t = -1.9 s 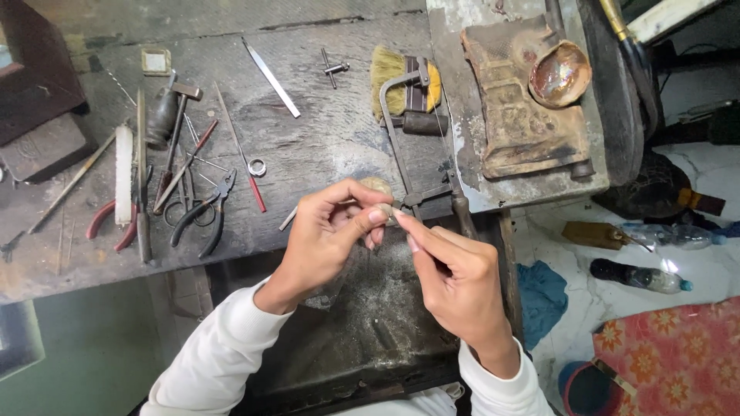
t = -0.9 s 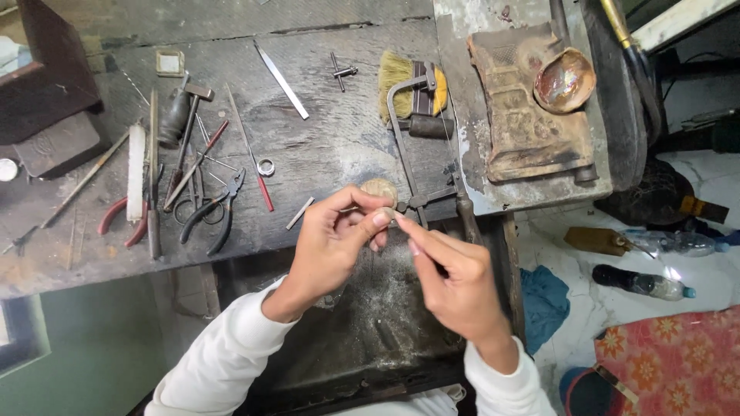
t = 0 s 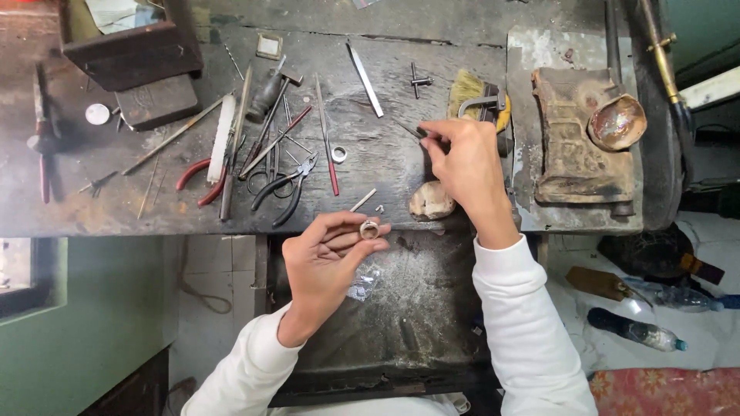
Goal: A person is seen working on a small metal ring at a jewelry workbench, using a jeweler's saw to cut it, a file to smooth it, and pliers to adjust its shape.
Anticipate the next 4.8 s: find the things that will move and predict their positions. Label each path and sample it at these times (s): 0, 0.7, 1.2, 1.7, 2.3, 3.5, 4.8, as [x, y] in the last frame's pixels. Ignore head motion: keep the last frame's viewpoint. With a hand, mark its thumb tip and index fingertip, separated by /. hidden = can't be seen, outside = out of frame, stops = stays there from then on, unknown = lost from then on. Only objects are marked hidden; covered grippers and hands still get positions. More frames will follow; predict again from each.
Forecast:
wide silver ring: [369, 230] [373, 233] [364, 234] [372, 239] [400, 240] stops
tiny pronged metal setting: [380, 208] [380, 208] [377, 208] [389, 226] [406, 255] [405, 254] [401, 245]
left hand: [381, 237]/[366, 218] [385, 242]/[368, 217] [374, 237]/[359, 219] [382, 242]/[366, 232] [399, 253]/[390, 234] [400, 246]/[402, 248] [399, 242]/[398, 244]
right hand: [426, 143]/[419, 129] [411, 132]/[402, 120] [384, 218]/[383, 205] [401, 223]/[393, 218] [413, 250]/[419, 244] [417, 251]/[434, 249] [412, 242]/[410, 234]

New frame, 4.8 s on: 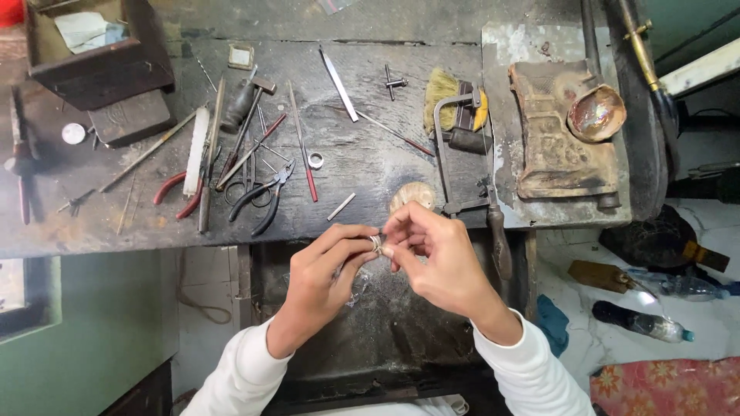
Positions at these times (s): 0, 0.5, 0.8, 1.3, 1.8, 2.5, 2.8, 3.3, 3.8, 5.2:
wide silver ring: [376, 244] [383, 266] [381, 270] [377, 264] [377, 263] [378, 269] [379, 272] [377, 276] [377, 271] [372, 281]
tiny pronged metal setting: [382, 250] [389, 266] [389, 264] [386, 256] [386, 258] [386, 261] [388, 267] [385, 276] [384, 270] [385, 285]
left hand: [373, 247]/[373, 249] [380, 267]/[380, 261] [377, 273]/[378, 263] [370, 263]/[381, 259] [368, 261]/[381, 259] [376, 267]/[375, 270] [377, 271]/[377, 276] [375, 278]/[374, 286] [376, 273]/[374, 280] [379, 292]/[368, 289]
right hand: [389, 246]/[386, 238] [398, 271]/[391, 262] [396, 267]/[396, 260] [395, 259]/[394, 257] [397, 266]/[396, 259] [398, 270]/[395, 264] [402, 276]/[396, 271] [401, 284]/[396, 279] [394, 283]/[390, 276] [408, 309]/[396, 289]

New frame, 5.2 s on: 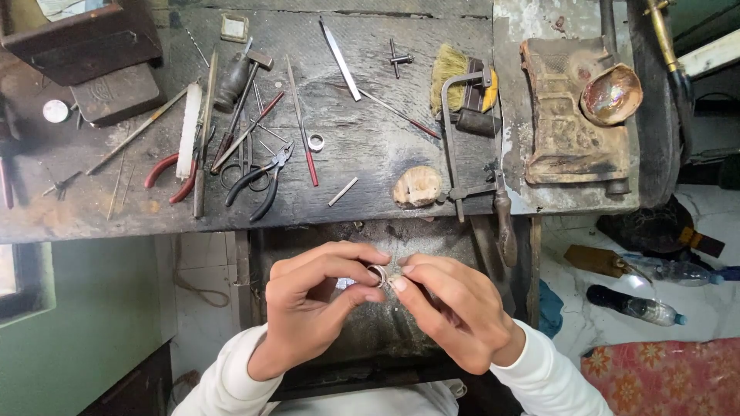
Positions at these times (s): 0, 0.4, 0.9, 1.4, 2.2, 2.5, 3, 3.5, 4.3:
wide silver ring: [377, 275] [375, 276] [384, 269] [378, 266] [376, 271] [378, 274] [383, 270] [382, 265] [321, 236]
left hand: [384, 287]/[372, 284] [385, 292]/[366, 270] [383, 283]/[381, 275] [380, 270]/[377, 257] [378, 276]/[377, 265] [380, 278]/[378, 268] [388, 269]/[384, 265] [383, 265]/[381, 261] [312, 241]/[318, 223]
right hand: [415, 305]/[402, 284] [407, 286]/[403, 276] [399, 276]/[399, 273] [395, 272]/[396, 272] [397, 278]/[396, 277] [400, 278]/[399, 279] [410, 269]/[407, 277] [408, 263]/[401, 270] [339, 192]/[346, 198]

